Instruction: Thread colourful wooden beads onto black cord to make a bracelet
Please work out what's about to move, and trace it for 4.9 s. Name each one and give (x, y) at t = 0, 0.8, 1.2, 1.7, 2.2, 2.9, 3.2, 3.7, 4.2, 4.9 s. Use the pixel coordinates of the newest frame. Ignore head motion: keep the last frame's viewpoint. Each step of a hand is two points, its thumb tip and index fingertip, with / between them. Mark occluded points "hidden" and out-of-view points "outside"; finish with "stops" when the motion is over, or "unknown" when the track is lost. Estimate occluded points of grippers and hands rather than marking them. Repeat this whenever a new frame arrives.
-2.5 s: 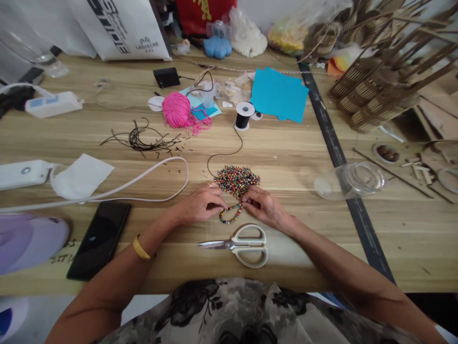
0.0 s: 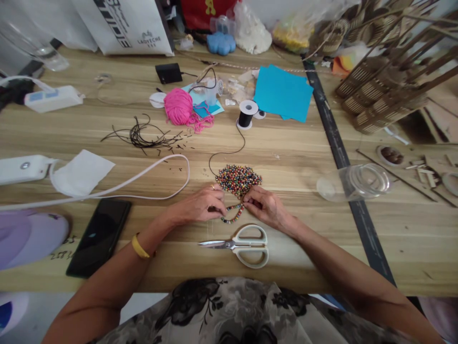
black cord strung with colourful beads: (233, 220) (234, 219) (234, 218) (236, 216) (237, 214) (239, 213) (239, 212) (239, 211) (239, 211) (240, 207)
left hand: (226, 214)/(226, 219) (226, 219)/(225, 222) (229, 221)/(227, 223) (233, 224)/(228, 221) (235, 223)/(231, 221) (239, 221)/(234, 220) (238, 220)/(233, 220) (237, 217)/(232, 219) (235, 217)/(232, 218) (239, 215)/(234, 216)

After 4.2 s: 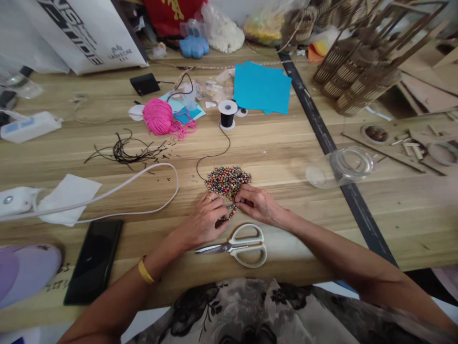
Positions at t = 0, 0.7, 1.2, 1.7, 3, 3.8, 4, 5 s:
black cord strung with colourful beads: (231, 213) (232, 209) (228, 213) (224, 224) (215, 234) (210, 220) (221, 218) (235, 215)
left hand: (228, 219)/(225, 222) (231, 217)/(226, 219) (231, 215)/(229, 209) (231, 212)/(224, 216) (185, 194)/(192, 198) (175, 210)/(180, 204) (213, 214)/(215, 206) (239, 211)/(237, 215)
right hand: (239, 204)/(237, 206) (236, 204)/(237, 206) (231, 210)/(234, 213) (229, 211)/(232, 213) (227, 217)/(228, 220) (237, 219)/(240, 221) (238, 217)/(239, 219) (237, 209)/(238, 206)

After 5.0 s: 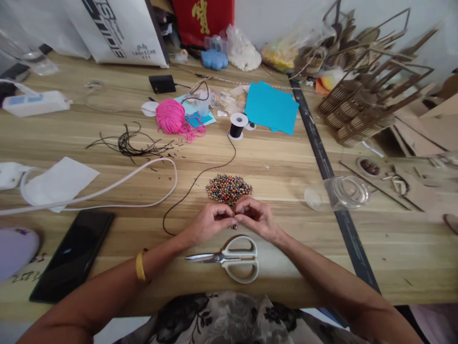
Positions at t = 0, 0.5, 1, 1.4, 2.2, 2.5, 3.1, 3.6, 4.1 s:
black cord strung with colourful beads: (233, 225) (233, 226) (233, 226) (229, 233) (224, 232) (224, 232) (222, 232) (212, 229) (211, 229)
left hand: (238, 221)/(235, 225) (237, 221)/(234, 225) (235, 225)/(238, 226) (234, 228)/(232, 233) (227, 211)/(230, 211) (228, 211)/(230, 211) (222, 209)/(226, 208) (215, 191)/(215, 192) (213, 200)/(216, 203)

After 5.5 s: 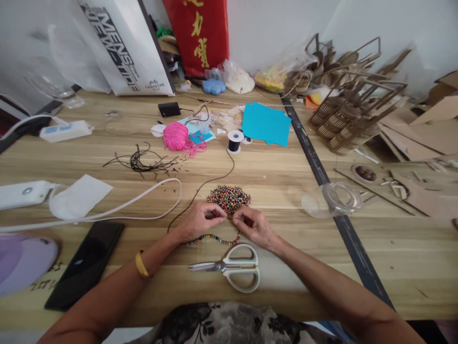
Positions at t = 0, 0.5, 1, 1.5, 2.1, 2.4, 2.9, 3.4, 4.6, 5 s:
left hand: (225, 220)/(226, 219) (225, 221)/(227, 220) (227, 223)/(229, 222) (228, 224)/(230, 223) (227, 226)/(228, 224) (227, 226)/(229, 224) (229, 224)/(229, 226) (229, 224)/(229, 227) (226, 205)/(224, 186) (224, 202)/(226, 186)
right hand: (234, 220)/(234, 225) (233, 223)/(233, 226) (232, 223)/(232, 228) (232, 223)/(233, 228) (229, 227)/(231, 226) (230, 227)/(232, 226) (231, 231)/(234, 231) (230, 228)/(232, 229) stops

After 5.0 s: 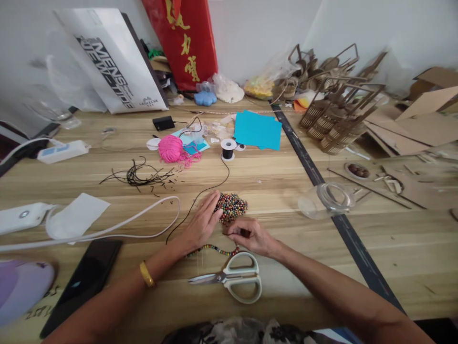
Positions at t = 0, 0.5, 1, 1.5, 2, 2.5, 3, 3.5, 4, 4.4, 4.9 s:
black cord strung with colourful beads: (212, 247) (211, 247) (211, 247) (209, 247) (210, 240) (208, 238) (225, 229) (223, 246) (224, 259) (212, 258) (198, 262)
left hand: (221, 211)/(222, 194) (226, 205)/(231, 193) (226, 204)/(231, 192) (230, 193)/(240, 190) (233, 201)/(243, 196) (230, 198)/(241, 188) (235, 230)/(236, 229) (234, 247)/(237, 248) (222, 260)/(226, 250) (200, 259)/(201, 263) (235, 289)/(237, 280)
right hand: (228, 236)/(230, 239) (230, 235)/(232, 240) (229, 236)/(232, 239) (232, 234)/(229, 237) (241, 217)/(237, 218) (237, 217)/(234, 219) (241, 223)/(239, 226) (240, 232)/(243, 238) (232, 230)/(234, 233) (232, 233)/(232, 233) (234, 244)/(235, 247)

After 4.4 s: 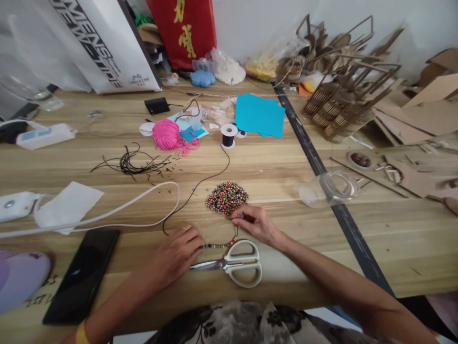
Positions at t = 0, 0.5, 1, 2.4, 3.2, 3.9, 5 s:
black cord strung with colourful beads: (213, 246) (199, 250) (214, 249) (212, 242) (207, 246) stops
left hand: (200, 247)/(202, 251) (236, 275)/(238, 266) (230, 246)/(223, 252) (226, 221)/(225, 225) (210, 210)/(209, 207) (207, 204)/(206, 205) (211, 205)/(208, 212)
right hand: (233, 221)/(233, 221) (235, 232)/(236, 236) (233, 224)/(233, 227) (228, 224)/(229, 226) (226, 226)/(227, 229) (228, 230)/(229, 233) (231, 226)/(231, 231)

